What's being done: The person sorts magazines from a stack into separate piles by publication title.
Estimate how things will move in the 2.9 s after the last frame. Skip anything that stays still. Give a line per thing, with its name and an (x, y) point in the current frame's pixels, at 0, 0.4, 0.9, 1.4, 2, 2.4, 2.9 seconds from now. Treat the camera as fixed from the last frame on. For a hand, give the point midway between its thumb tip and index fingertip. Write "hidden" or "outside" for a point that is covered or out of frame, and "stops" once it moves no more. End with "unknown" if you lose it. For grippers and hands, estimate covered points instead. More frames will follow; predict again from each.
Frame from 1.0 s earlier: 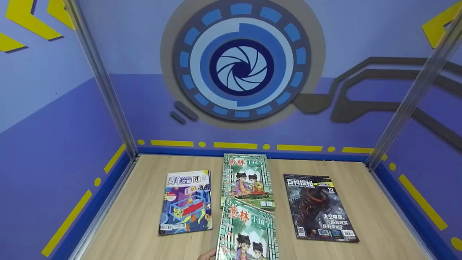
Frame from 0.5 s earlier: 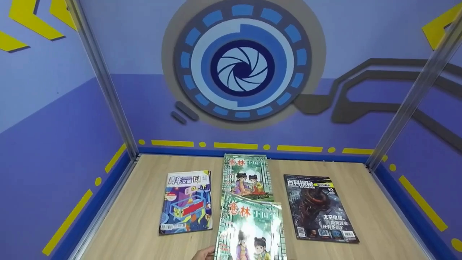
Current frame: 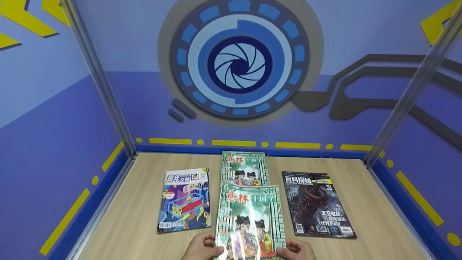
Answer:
green Yilin magazine with two girls on the cover: (250, 226) (249, 215) (249, 196) (247, 183) stops
left hand: (224, 246) (225, 231) (228, 210) (228, 198) (226, 194) (226, 195) (226, 190)
right hand: (278, 251) (277, 234) (275, 213) (271, 199) (269, 193) (270, 194) (273, 192)

